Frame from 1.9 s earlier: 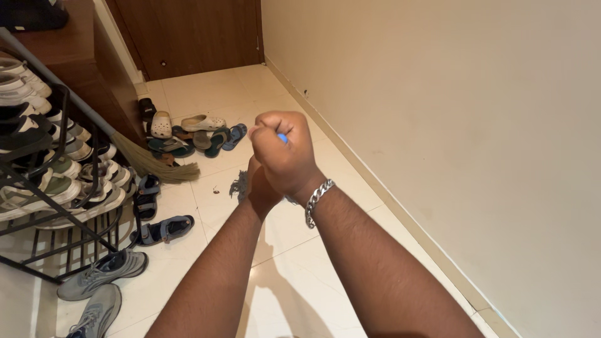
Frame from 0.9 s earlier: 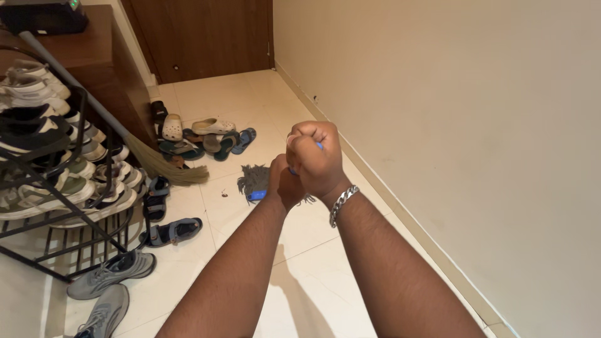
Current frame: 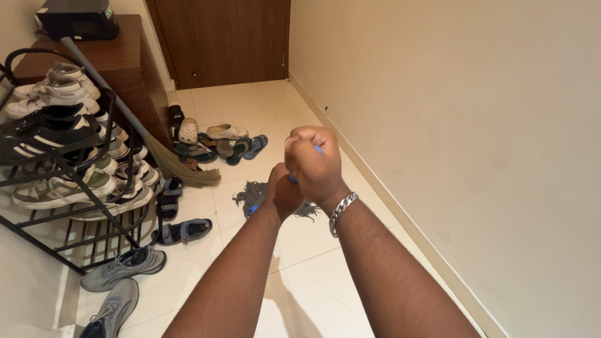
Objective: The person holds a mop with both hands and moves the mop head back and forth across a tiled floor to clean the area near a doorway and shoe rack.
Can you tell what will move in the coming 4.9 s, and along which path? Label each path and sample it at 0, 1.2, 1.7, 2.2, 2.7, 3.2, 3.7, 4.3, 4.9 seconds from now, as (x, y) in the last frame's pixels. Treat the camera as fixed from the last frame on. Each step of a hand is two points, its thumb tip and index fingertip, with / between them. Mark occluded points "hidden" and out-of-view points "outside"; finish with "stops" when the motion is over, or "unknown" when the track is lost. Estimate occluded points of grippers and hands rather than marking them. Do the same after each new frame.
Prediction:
blue-handled mop with gray strings: (259, 202) (276, 214) (278, 224) (247, 203) (257, 177) (244, 199) (237, 229) (243, 216) (251, 191)
left hand: (312, 175)/(309, 184) (302, 167)/(298, 176) (299, 173)/(298, 186) (301, 180)/(294, 178) (288, 187)/(286, 195) (292, 186)/(289, 193) (303, 194)/(295, 205) (299, 196)/(297, 209) (285, 208)/(283, 214)
right hand: (293, 144)/(302, 166) (274, 126)/(285, 148) (271, 136)/(283, 158) (263, 160)/(279, 178) (268, 189)/(283, 199) (264, 178)/(280, 195) (258, 179)/(279, 202) (273, 197)/(286, 217) (261, 217)/(278, 227)

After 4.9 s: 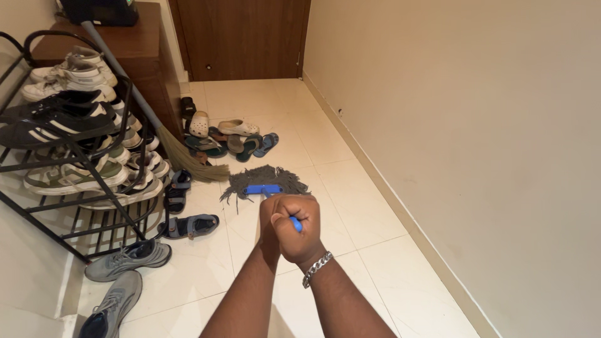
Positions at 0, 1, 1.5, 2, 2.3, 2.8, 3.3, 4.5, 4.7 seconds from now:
blue-handled mop with gray strings: (265, 189) (250, 215) (247, 228) (242, 215) (245, 202) (254, 191) (245, 203) (255, 203) (252, 203)
left hand: (297, 207)/(293, 214) (308, 213)/(297, 224) (312, 209)/(305, 226) (297, 194)/(292, 205) (288, 200)/(285, 215) (283, 214)/(278, 222) (290, 194)/(289, 213) (282, 229)/(274, 237) (274, 231)/(269, 242)
right hand: (277, 216)/(293, 228) (284, 219)/(299, 240) (291, 206)/(301, 230) (271, 190)/(284, 211) (262, 202)/(279, 222) (257, 219)/(272, 231) (267, 196)/(285, 216) (250, 245)/(268, 257) (242, 250)/(256, 261)

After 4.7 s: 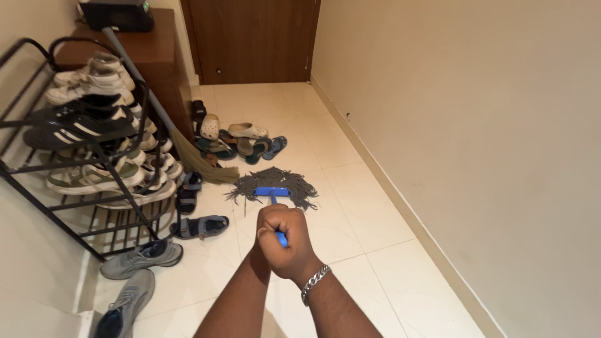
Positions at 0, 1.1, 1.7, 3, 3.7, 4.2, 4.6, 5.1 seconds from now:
blue-handled mop with gray strings: (272, 192) (277, 234) (286, 200) (321, 232) (328, 197) (325, 190) (326, 210) (328, 227)
left hand: (291, 220)/(286, 231) (334, 207)/(331, 216) (308, 221)/(307, 231) (377, 219)/(370, 221) (341, 230)/(331, 233) (343, 224)/(333, 225) (375, 204)/(367, 213) (384, 215)/(373, 221)
right hand: (265, 231)/(277, 241) (320, 185)/(330, 209) (285, 226)/(296, 241) (368, 205)/(379, 227) (327, 231)/(338, 243) (334, 222)/(345, 235) (372, 190)/(381, 211) (422, 197)/(390, 215)

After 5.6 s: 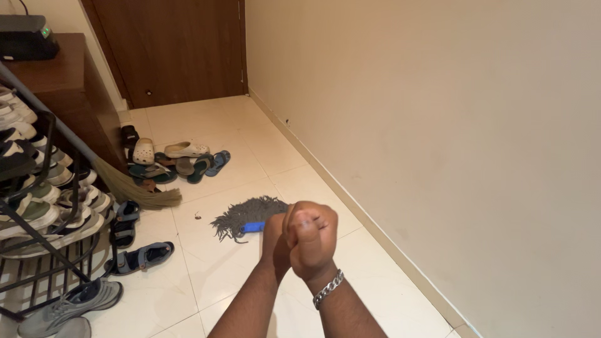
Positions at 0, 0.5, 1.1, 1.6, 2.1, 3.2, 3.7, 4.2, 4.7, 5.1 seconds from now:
blue-handled mop with gray strings: (257, 224) (263, 197) (254, 222) (245, 236) (247, 193) (253, 171) (254, 172) (250, 178) (260, 158) (272, 133)
left hand: (308, 220)/(299, 231) (298, 226)/(285, 231) (302, 218)/(294, 229) (300, 228)/(290, 238) (290, 220)/(277, 228) (304, 217)/(285, 217) (259, 198)/(276, 195) (262, 203)/(269, 205) (283, 169)/(286, 173) (295, 154)/(301, 154)
right hand: (301, 215)/(301, 241) (282, 230)/(290, 244) (286, 216)/(293, 236) (280, 223)/(286, 244) (269, 221)/(279, 234) (288, 189)/(292, 197) (273, 172)/(272, 187) (266, 168)/(263, 182) (283, 136)/(290, 147) (297, 125)/(303, 135)

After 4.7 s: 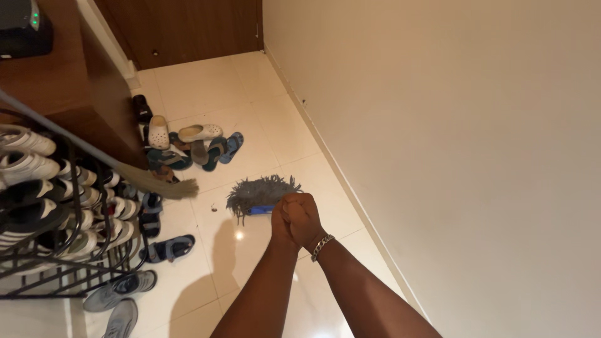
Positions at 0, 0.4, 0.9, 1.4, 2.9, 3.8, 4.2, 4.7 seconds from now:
blue-handled mop with gray strings: (265, 207) (279, 172) (279, 156) (296, 157) (304, 138) (287, 116) (298, 114) (326, 128)
left hand: (288, 203)/(289, 209) (301, 183)/(307, 184) (300, 175)/(310, 176) (327, 185)/(318, 172) (336, 178)/(335, 175) (317, 158)/(315, 158) (332, 146)/(326, 150) (349, 150)/(344, 146)
right hand: (288, 207)/(294, 219) (303, 185)/(308, 196) (307, 176)/(310, 185) (322, 177)/(322, 181) (336, 169)/(340, 171) (316, 149)/(318, 152) (320, 144)/(325, 149) (338, 142)/(341, 149)

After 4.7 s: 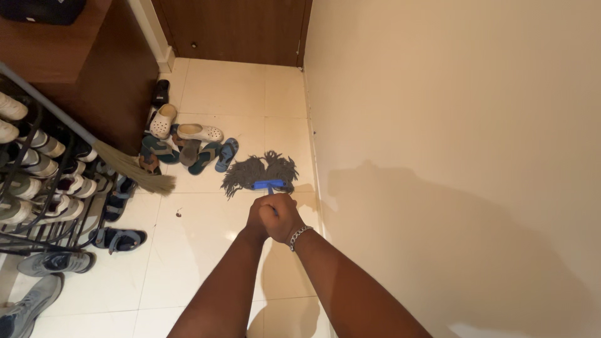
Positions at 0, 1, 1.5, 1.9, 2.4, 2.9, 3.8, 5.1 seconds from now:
blue-handled mop with gray strings: (269, 185) (283, 204) (287, 204) (279, 180) (275, 158) (278, 152) (287, 204) (293, 159)
left hand: (292, 213)/(291, 207) (307, 225)/(305, 226) (303, 235)/(300, 229) (296, 227)/(293, 222) (290, 211)/(288, 210) (299, 204)/(297, 204) (311, 247)/(308, 240) (314, 220)/(311, 219)
right hand: (264, 209)/(268, 217) (290, 232)/(295, 238) (286, 228)/(291, 237) (277, 221)/(279, 226) (269, 207)/(272, 211) (280, 200)/(283, 207) (299, 245)/(303, 251) (307, 214)/(309, 218)

